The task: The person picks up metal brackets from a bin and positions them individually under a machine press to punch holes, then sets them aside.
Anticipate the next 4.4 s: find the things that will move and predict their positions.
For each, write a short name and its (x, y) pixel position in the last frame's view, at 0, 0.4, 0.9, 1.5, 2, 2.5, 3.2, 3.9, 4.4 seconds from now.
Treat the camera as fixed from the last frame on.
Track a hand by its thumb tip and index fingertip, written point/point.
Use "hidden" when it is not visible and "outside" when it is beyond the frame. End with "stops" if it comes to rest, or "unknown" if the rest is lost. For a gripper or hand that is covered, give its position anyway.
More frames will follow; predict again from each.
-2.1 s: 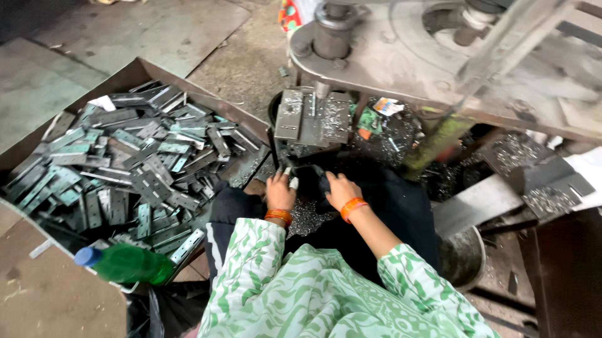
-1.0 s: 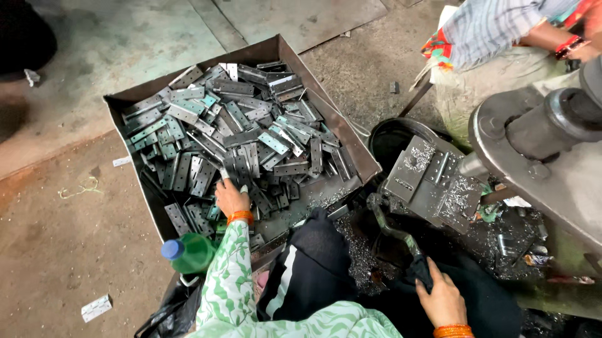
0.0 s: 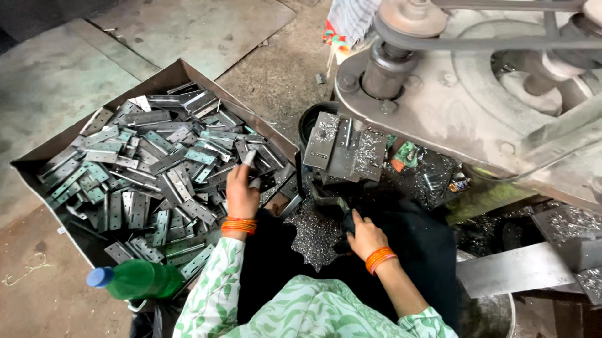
bent metal lever with cloth-wrapped grip: (337, 202) (346, 214) (343, 222) (344, 219) (342, 216) (342, 217) (343, 237) (341, 245) (345, 234)
steel hinge with holes: (254, 169) (346, 150) (342, 149) (340, 145) (340, 146) (341, 147) (340, 145) (340, 141) (341, 139)
left hand: (255, 181)/(251, 167) (346, 187)/(355, 177) (346, 196)/(357, 184) (340, 187)/(346, 175) (334, 188)/(334, 173) (334, 185)/(333, 174) (334, 178)/(334, 169) (336, 178)/(335, 170) (337, 169)/(337, 162)
right hand: (349, 233)/(355, 209) (350, 245)/(356, 218) (345, 246)/(351, 218) (344, 242)/(352, 216) (342, 240)/(353, 212) (342, 236)/(356, 210) (338, 254)/(350, 229) (336, 258)/(346, 230) (344, 256)/(352, 230)

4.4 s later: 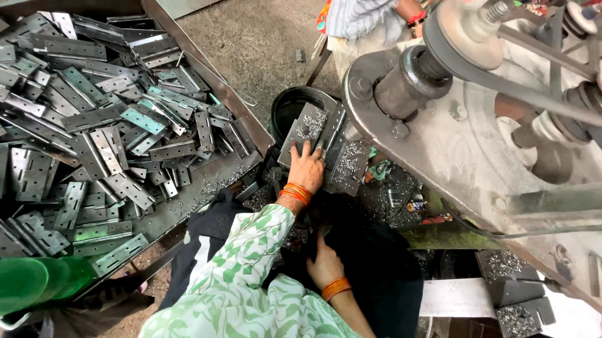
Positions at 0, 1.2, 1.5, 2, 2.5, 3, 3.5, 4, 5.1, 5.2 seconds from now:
steel hinge with holes: (332, 133) (334, 136) (335, 134) (325, 159) (325, 167) (337, 177) (326, 165) (325, 159) (329, 147) (331, 142)
left hand: (319, 165)/(320, 156) (325, 158)/(325, 146) (325, 156)/(327, 144) (312, 187)/(309, 183) (313, 190)/(316, 179) (316, 166)/(321, 158) (316, 183)/(316, 167) (316, 176)/(318, 163) (321, 159)/(322, 150) (322, 156)/(323, 148)
right hand: (307, 259)/(320, 231) (311, 260)/(322, 232) (302, 263)/(317, 234) (312, 250)/(324, 222) (313, 253)/(329, 226) (351, 190)/(359, 182) (328, 191)/(327, 177) (307, 263)/(322, 234) (311, 255)/(324, 228) (303, 260)/(317, 232)

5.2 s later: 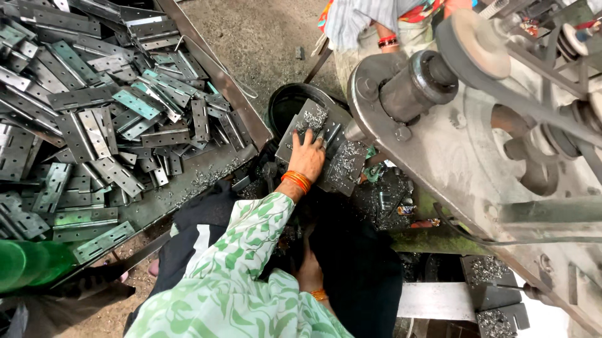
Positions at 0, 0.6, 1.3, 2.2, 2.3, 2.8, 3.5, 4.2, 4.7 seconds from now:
bent metal lever with cloth-wrapped grip: (299, 240) (301, 236) (301, 209) (301, 206) (301, 205) (306, 213) (308, 218) (310, 217) (307, 223)
steel hinge with holes: (328, 141) (329, 135) (191, 133) hidden hidden hidden hidden hidden hidden
teal-tinted steel hinge: hidden hidden hidden (135, 171) (134, 168) (303, 124) (330, 136) (334, 130) (336, 128)
left hand: (318, 154)/(319, 147) (321, 155)/(321, 143) (219, 151)/(211, 135) (150, 194)/(146, 178) (152, 194)/(141, 176) (291, 155)/(299, 133) (312, 173)/(310, 165) (317, 164)/(316, 158) (318, 159)/(319, 150)
right hand: (293, 258)/(308, 230) (300, 255)/(311, 229) (314, 244)/(315, 219) (316, 240)/(314, 218) (316, 240)/(315, 218) (310, 242)/(312, 220) (303, 248)/(318, 216) (307, 246)/(320, 219) (302, 250)/(316, 222)

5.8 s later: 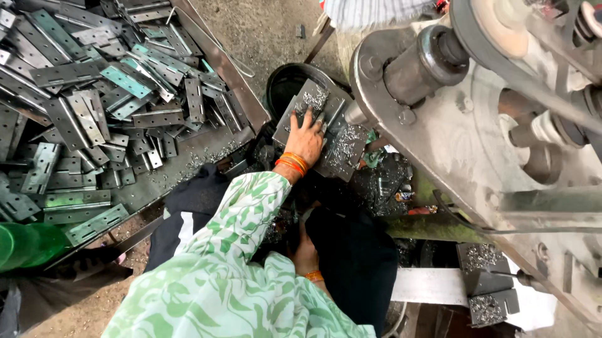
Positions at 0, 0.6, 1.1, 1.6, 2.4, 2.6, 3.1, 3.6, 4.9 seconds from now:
bent metal lever with cloth-wrapped grip: (295, 230) (306, 204) (318, 198) (309, 210) (297, 225) (299, 223) (296, 227) (292, 228) (298, 190)
teal-tinted steel hinge: (332, 117) (319, 153) (318, 165) (331, 160) (321, 140) (321, 140) (324, 136) (323, 124) (157, 93)
left hand: (318, 140)/(320, 129) (301, 179)/(300, 172) (305, 173)/(312, 160) (299, 163)/(301, 136) (311, 156)/(312, 145) (312, 158)/(312, 149) (313, 153)/(313, 145) (312, 143)/(312, 136) (182, 116)/(180, 103)
right hand: (288, 244)/(302, 219) (303, 232)/(316, 205) (319, 213)/(334, 190) (339, 179)/(344, 164) (288, 246)/(307, 223) (292, 243)/(308, 220) (289, 247)/(304, 224) (285, 243)/(301, 220) (316, 228)/(319, 206)

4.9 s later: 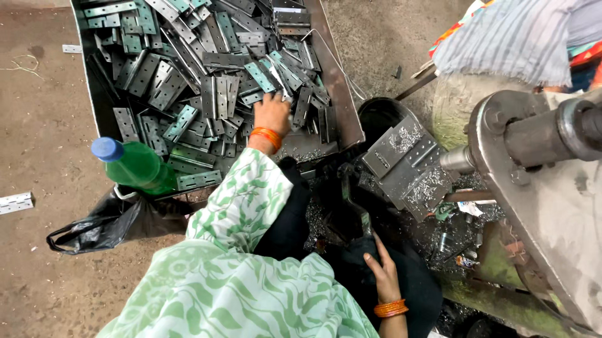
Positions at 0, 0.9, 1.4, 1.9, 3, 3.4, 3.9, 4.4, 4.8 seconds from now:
bent metal lever with cloth-wrapped grip: (359, 212) (358, 215) (362, 235) (360, 233) (353, 239) (350, 243) (350, 240) (358, 236) (342, 245)
teal-tinted steel hinge: (275, 92) (258, 80) stops
blue-grey steel hinge: (253, 98) (329, 127) (411, 165) (416, 159) (420, 153) (411, 161) (412, 160) (414, 160) (415, 157)
left hand: (284, 116)/(286, 105) (309, 137)/(327, 119) (378, 210)/(395, 203) (381, 189)/(381, 181) (389, 178)/(391, 171) (390, 173)/(390, 170) (389, 176)/(393, 167) stops
right hand: (367, 253)/(373, 235) (361, 253)/(367, 233) (358, 255)/(365, 236) (346, 257)/(370, 237) (341, 258)/(363, 240) (339, 258)/(357, 241) (337, 258)/(360, 238) (349, 256)/(369, 238) (330, 256)/(352, 239)

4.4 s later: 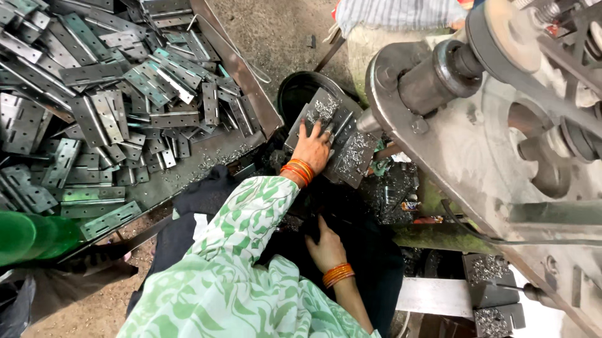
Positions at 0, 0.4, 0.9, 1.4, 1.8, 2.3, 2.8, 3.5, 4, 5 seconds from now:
bent metal lever with cloth-wrapped grip: (311, 218) (300, 230) (312, 214) (315, 214) (323, 199) (321, 202) (319, 204) (310, 221) (303, 228) (304, 227)
blue-grey steel hinge: (340, 130) (341, 127) (333, 146) (329, 158) (327, 161) (347, 162) (330, 149) (330, 146) (333, 144) (338, 131)
left hand: (325, 150)/(325, 142) (327, 147)/(328, 139) (319, 172)/(317, 163) (311, 177)/(313, 165) (319, 159)/(317, 153) (312, 146)/(315, 134) (319, 168)/(317, 158) (320, 163)/(318, 153) (320, 164)/(319, 156) (327, 144)/(328, 132)
right hand: (308, 239)/(322, 216) (291, 244)/(308, 221) (307, 237)/(322, 212) (308, 237)/(323, 213) (332, 205)/(349, 184) (359, 180)/(366, 169) (317, 220)/(328, 198) (302, 242)/(320, 217) (295, 247)/(311, 224) (296, 245)/(311, 223)

